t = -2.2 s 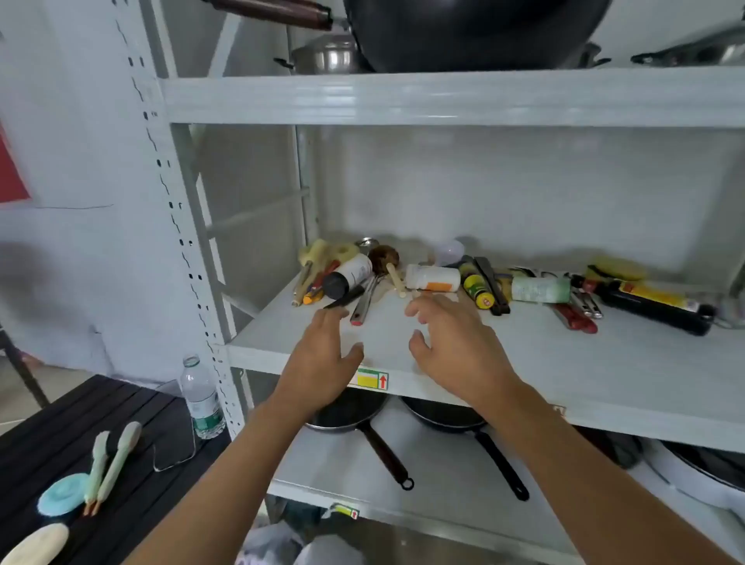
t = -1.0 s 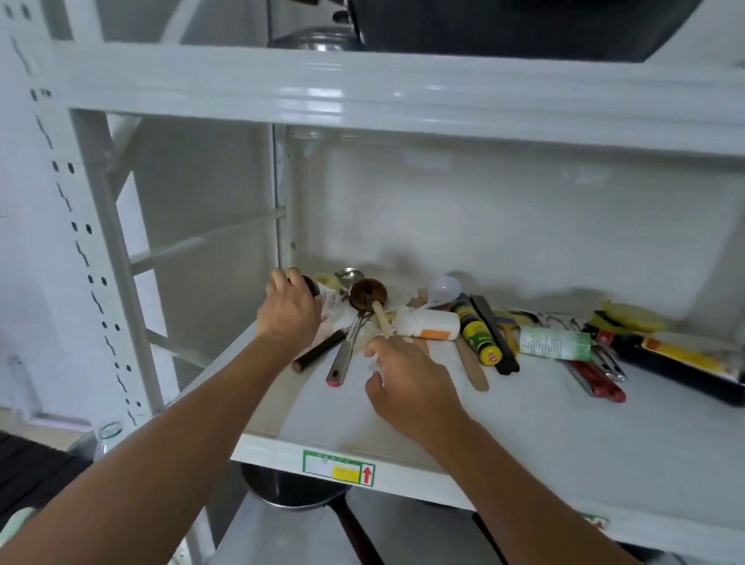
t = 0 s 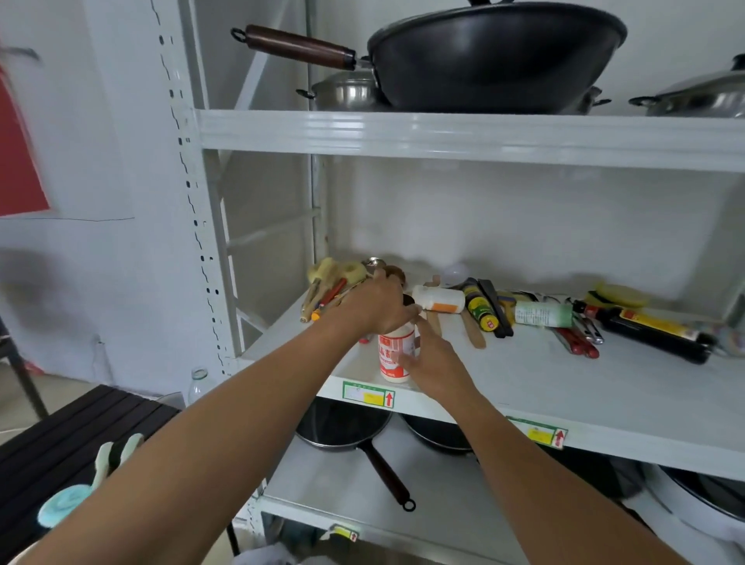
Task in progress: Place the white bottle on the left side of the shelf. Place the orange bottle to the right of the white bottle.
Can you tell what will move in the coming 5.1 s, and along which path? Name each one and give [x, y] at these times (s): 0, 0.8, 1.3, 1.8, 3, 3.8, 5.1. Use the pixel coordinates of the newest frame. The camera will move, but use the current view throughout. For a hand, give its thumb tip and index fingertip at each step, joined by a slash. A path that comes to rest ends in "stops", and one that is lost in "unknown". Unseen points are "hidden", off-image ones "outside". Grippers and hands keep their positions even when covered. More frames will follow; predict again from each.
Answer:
white bottle with black cap and red label: [397, 347] [409, 318] [403, 321] [399, 319] [393, 317] stops
white bottle with orange label: [439, 299] [439, 299] [439, 299] [439, 299] [439, 299] [426, 294] [453, 330]
left hand: [416, 303]/[389, 296] [407, 338]/[398, 314] [386, 348]/[391, 326] [398, 345]/[394, 324] [405, 346]/[382, 315] [404, 346]/[377, 309] [410, 358]/[387, 324]
right hand: [393, 349]/[410, 315] [406, 339]/[422, 314] [403, 345]/[418, 322] [401, 343]/[412, 323] [433, 313]/[428, 284] [435, 305]/[431, 291] [437, 354]/[459, 326]

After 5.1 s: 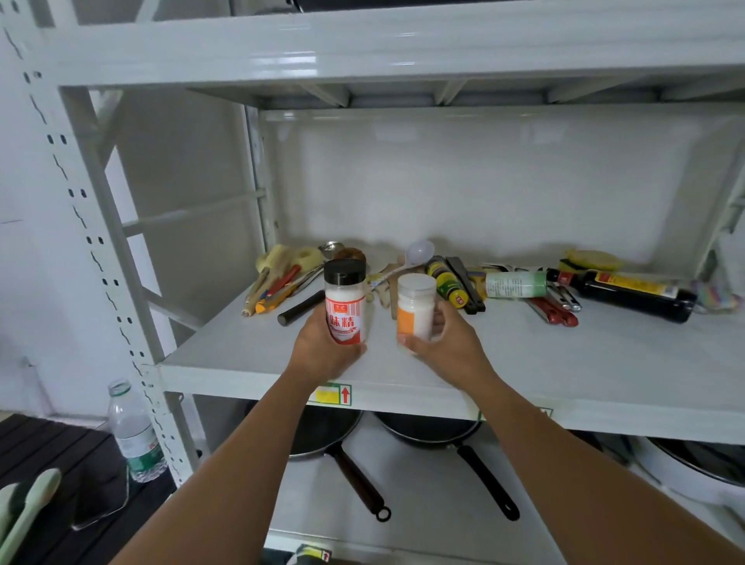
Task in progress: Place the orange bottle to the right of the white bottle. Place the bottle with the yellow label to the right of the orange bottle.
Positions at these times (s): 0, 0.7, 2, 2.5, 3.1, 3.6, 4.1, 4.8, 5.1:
sauce bottle with yellow cap and yellow-green label: [448, 284] [448, 284] [448, 284] [448, 284] [448, 284] [448, 284] [434, 269] [484, 257] [494, 298]
left hand: [369, 345]/[341, 309] [367, 344]/[339, 308] [367, 345]/[336, 305] [365, 345]/[334, 304] [370, 347]/[335, 303] [373, 339]/[332, 292] [371, 339]/[331, 291] [367, 340]/[326, 298] [366, 339]/[328, 297]
right hand: [399, 336]/[424, 303] [393, 342]/[421, 305] [396, 349]/[415, 313] [396, 350]/[413, 315] [438, 323]/[439, 305] [445, 281]/[462, 273] [431, 281]/[445, 269] [499, 229]/[509, 240] [502, 250]/[518, 265]

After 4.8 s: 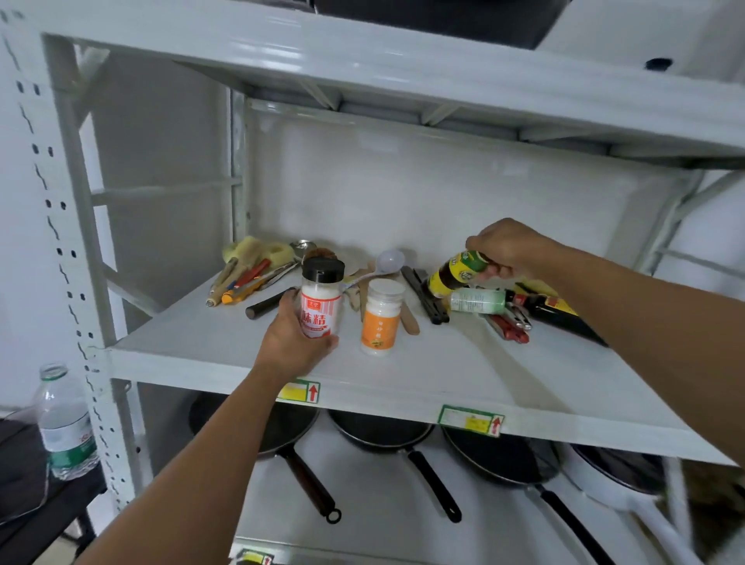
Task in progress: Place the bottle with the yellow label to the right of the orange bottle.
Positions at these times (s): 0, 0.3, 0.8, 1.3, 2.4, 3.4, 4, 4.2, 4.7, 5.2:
sauce bottle with yellow cap and yellow-green label: [458, 271] [464, 310] [443, 310] stops
left hand: [339, 340]/[301, 295] [338, 338]/[303, 294] [339, 317]/[293, 284] [425, 357]/[435, 332] [428, 362]/[429, 327] [427, 362]/[428, 329] [424, 362]/[424, 328] [424, 363]/[422, 326] [419, 363]/[419, 334] [438, 366]/[429, 376]
right hand: [472, 247]/[480, 258] [474, 267]/[486, 282] [427, 295]/[453, 309] [424, 346]/[443, 342] [426, 352]/[443, 332] [429, 359]/[438, 335] [429, 359]/[437, 334] [429, 359]/[437, 334] [458, 350]/[453, 336] [512, 320]/[512, 312]

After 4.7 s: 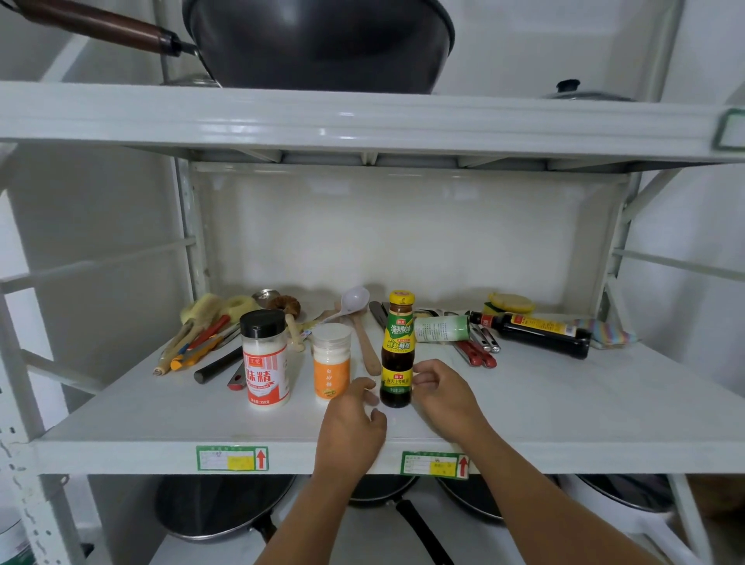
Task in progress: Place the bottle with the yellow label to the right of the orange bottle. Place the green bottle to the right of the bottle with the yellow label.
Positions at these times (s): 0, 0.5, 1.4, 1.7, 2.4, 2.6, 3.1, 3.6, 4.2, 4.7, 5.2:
pale green bottle with dark lid: [441, 328] [441, 328] [441, 317] [464, 348] [455, 368] stops
left hand: [376, 408]/[373, 376] [395, 409]/[385, 421] [401, 411]/[387, 421] [398, 416]/[391, 426] [445, 410]/[443, 381] [442, 410]/[444, 388] [437, 409]/[442, 383] [437, 409]/[440, 382] [440, 408]/[437, 388] [442, 408]/[436, 383] [442, 406]/[434, 373]
right hand: [418, 388]/[410, 373] [472, 347]/[472, 338] [444, 327]/[455, 316] [466, 348]/[469, 328] [446, 376]/[441, 329] [442, 397]/[456, 350] [450, 408]/[459, 357] [441, 402]/[457, 359] [439, 405]/[451, 372] stops

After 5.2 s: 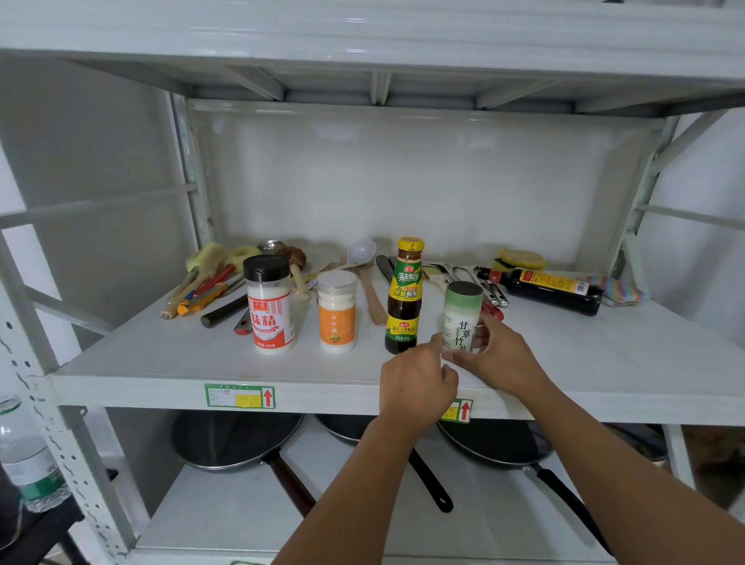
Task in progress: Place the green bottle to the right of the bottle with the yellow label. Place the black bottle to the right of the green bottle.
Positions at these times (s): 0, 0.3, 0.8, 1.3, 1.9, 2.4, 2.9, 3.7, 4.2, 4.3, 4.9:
tall black soy sauce bottle: [547, 289] [547, 289] [547, 289] [547, 289] [547, 289] [545, 283] [528, 282] [578, 286] [548, 284] [545, 284] [541, 281]
left hand: [448, 354]/[441, 322] [448, 354]/[441, 322] [447, 355]/[440, 321] [451, 358]/[441, 326] [514, 359]/[520, 331] [552, 344]/[544, 326] [550, 338]/[554, 335] [518, 348]/[517, 339] [537, 363]/[520, 321] [539, 360]/[526, 320] [516, 359]/[520, 326]
right hand: [442, 352]/[462, 322] [444, 352]/[464, 325] [444, 352]/[464, 323] [444, 351]/[463, 322] [551, 357]/[561, 315] [582, 300]/[582, 273] [533, 298]/[552, 276] [564, 296]/[581, 288] [527, 299]/[547, 286] [522, 298]/[543, 285] [521, 333]/[523, 307]

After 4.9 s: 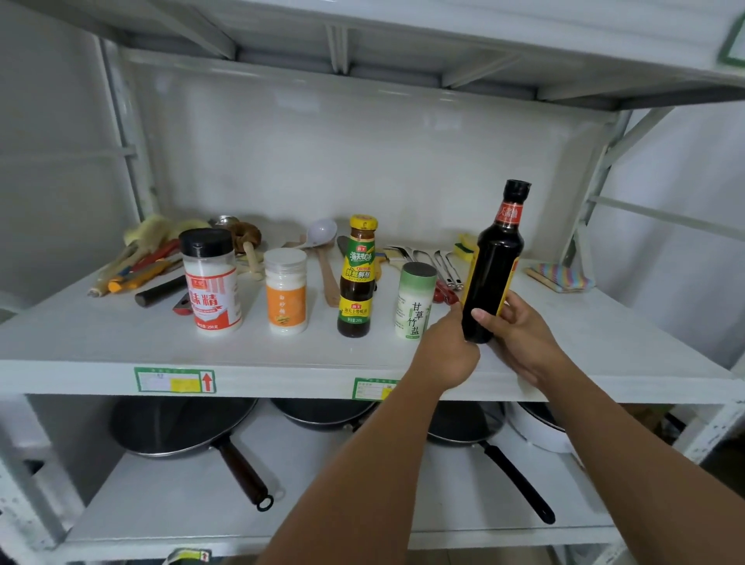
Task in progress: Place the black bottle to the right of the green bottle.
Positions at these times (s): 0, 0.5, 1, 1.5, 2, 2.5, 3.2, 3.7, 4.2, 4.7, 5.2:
left hand: [467, 342]/[473, 310] [475, 340]/[472, 311] [476, 338]/[480, 319] [475, 334]/[474, 315] [471, 330]/[475, 304] [470, 331]/[469, 300] [462, 332]/[467, 311] [463, 335]/[468, 318] [462, 335]/[470, 316] [464, 334]/[469, 315] [403, 369]/[420, 359]
right hand: [473, 317]/[478, 292] [460, 316]/[478, 294] [461, 323]/[485, 294] [472, 343]/[471, 308] [459, 334]/[473, 299] [460, 330]/[477, 299] [457, 331]/[474, 302] stops

